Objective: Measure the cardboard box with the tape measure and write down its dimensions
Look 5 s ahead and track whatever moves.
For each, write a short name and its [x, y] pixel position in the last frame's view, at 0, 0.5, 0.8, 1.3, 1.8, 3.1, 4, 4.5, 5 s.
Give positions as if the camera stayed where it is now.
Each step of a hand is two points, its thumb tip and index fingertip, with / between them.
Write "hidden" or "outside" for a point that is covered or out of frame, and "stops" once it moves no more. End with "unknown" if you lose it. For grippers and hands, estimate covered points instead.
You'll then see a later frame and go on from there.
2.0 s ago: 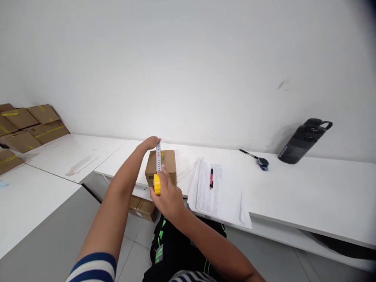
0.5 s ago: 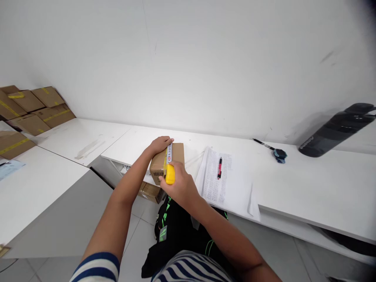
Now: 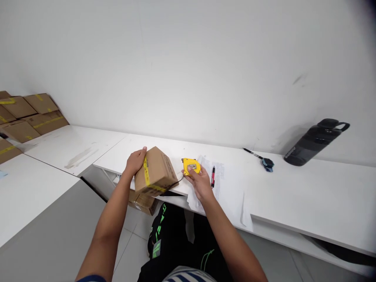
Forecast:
small cardboard box with yellow tape: [155, 172] [177, 171] [173, 168] [172, 176] [174, 177] [177, 171] [178, 169] [177, 154] [177, 154]
yellow tape measure: [191, 167] [206, 157] [201, 166] [162, 150] [163, 152] [200, 164] [213, 160] [229, 194] [213, 180]
red and black pen: [213, 176] [213, 176] [213, 176] [213, 176] [213, 176] [213, 176] [213, 176] [213, 176] [219, 170]
left hand: [146, 148]/[147, 158] [156, 154]/[158, 149] [157, 148]/[167, 152] [165, 160]/[163, 151] [165, 162]/[161, 153] [166, 161]/[163, 155] [167, 159]/[164, 154] [193, 175]/[181, 160] [220, 193]/[215, 171]
right hand: [189, 166]/[194, 162] [207, 157]/[200, 154] [200, 164]/[204, 159] [161, 153]/[160, 144] [161, 156]/[160, 148] [195, 170]/[195, 151] [206, 167]/[217, 155] [240, 189]/[222, 192] [215, 165]/[219, 160]

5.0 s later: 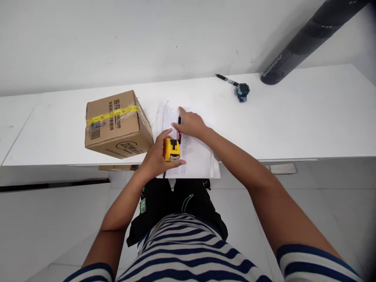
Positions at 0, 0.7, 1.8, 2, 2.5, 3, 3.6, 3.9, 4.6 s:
yellow tape measure: [172, 150] [172, 143] [173, 137] [173, 139] [169, 140] [167, 139] [167, 139] [166, 141] [90, 156]
red and black pen: [179, 129] [211, 120] [209, 121] [209, 121] [205, 120] [202, 118] [202, 118] [186, 130] [186, 130]
left hand: [181, 164]/[172, 136] [181, 155]/[176, 132] [171, 146]/[175, 133] [172, 148]/[176, 136] [171, 148]/[172, 140] [169, 146]/[169, 140] [170, 146]/[168, 140] [167, 148]/[170, 143] outside/[25, 179]
right hand: [175, 122]/[180, 110] [190, 115]/[194, 127] [188, 121]/[201, 127] [191, 121]/[203, 127] [190, 122]/[200, 128] [189, 122]/[199, 128] [189, 120]/[196, 128] [189, 120]/[185, 110] [98, 157]/[101, 126]

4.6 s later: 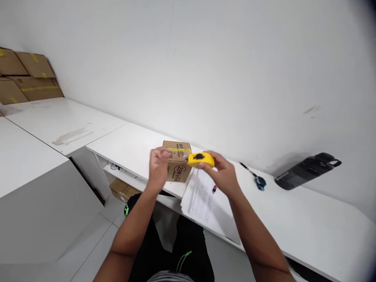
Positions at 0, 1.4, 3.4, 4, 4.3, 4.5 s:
small cardboard box with yellow tape: [177, 161] [176, 162] [173, 171] [175, 168] stops
yellow tape measure: [201, 160] [204, 145] [160, 147] [199, 161] [206, 165] [207, 164]
left hand: [168, 153]/[166, 155] [167, 139]/[160, 147] [159, 157]/[156, 151] [159, 155]/[162, 151] stops
right hand: [201, 162]/[203, 152] [203, 153]/[201, 140] [156, 154]/[156, 142] [194, 167]/[196, 154] [202, 169]/[205, 158] [203, 169]/[205, 158]

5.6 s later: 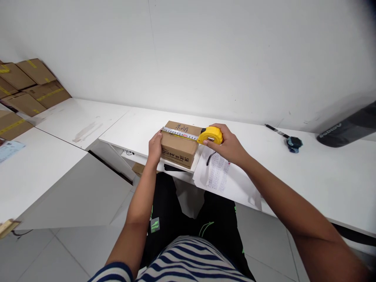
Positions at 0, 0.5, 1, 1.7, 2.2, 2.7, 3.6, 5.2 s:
small cardboard box with yellow tape: [180, 144] [177, 144] [178, 147] [172, 136] stops
yellow tape measure: [211, 136] [200, 132] [156, 124] [219, 184] [224, 176] [217, 174] [216, 175] [217, 178]
red and black pen: [232, 153] [232, 153] [232, 153] [232, 153] [233, 139] [255, 151] [255, 151] hidden
left hand: [160, 133]/[164, 128] [160, 134]/[163, 128] [155, 134]/[161, 131] [219, 194]/[226, 188] [233, 185]/[225, 178] [221, 179]/[220, 172] [219, 180]/[216, 172] [223, 186]/[218, 177]
right hand: [204, 142]/[208, 128] [195, 140]/[197, 125] [156, 131]/[154, 120] [242, 203]/[230, 174] [241, 143]/[235, 140] [239, 145]/[240, 155] [239, 147]/[238, 156] unknown

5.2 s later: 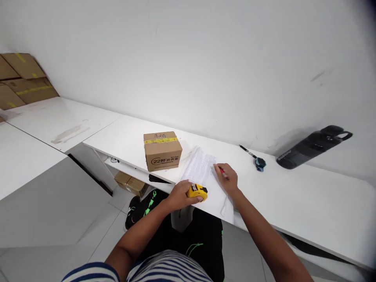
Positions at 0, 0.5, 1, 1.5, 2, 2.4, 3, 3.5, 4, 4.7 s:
small cardboard box with yellow tape: [162, 150] [162, 150] [165, 159] [168, 158] [169, 153] [169, 152] [171, 156] [172, 158] stops
yellow tape measure: [198, 192] [172, 160] [143, 137] [157, 139] [191, 140] [192, 142] [170, 129] [163, 132] [164, 132] [164, 135]
left hand: [202, 200]/[199, 191] [170, 171]/[170, 151] [148, 149]/[140, 141] [149, 151]/[149, 142] [150, 147]/[150, 141] [150, 147]/[149, 140] [159, 147]/[146, 137] [161, 144]/[161, 138] [161, 143]/[165, 138] [162, 144]/[165, 139]

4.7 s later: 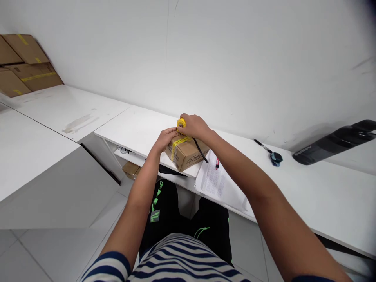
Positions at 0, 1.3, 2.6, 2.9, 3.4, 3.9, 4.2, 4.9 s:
small cardboard box with yellow tape: [186, 150] [189, 145] [189, 145] [189, 145] [189, 146] [176, 147] [170, 151] [175, 155]
yellow tape measure: [181, 124] [211, 152] [209, 151] [209, 151] [210, 152] [206, 128] [179, 135] [168, 131]
left hand: [179, 133]/[181, 128] [180, 132]/[182, 127] [180, 132]/[181, 127] [180, 132]/[181, 127] [179, 132]/[180, 127] [158, 153]/[155, 146] [149, 147]/[151, 140] [166, 141]/[162, 130]
right hand: [180, 128]/[181, 121] [207, 155]/[208, 144] [206, 153]/[207, 143] [206, 154]/[208, 143] [206, 154]/[209, 143] [204, 127]/[210, 120] [174, 133]/[178, 119] [167, 135]/[162, 126]

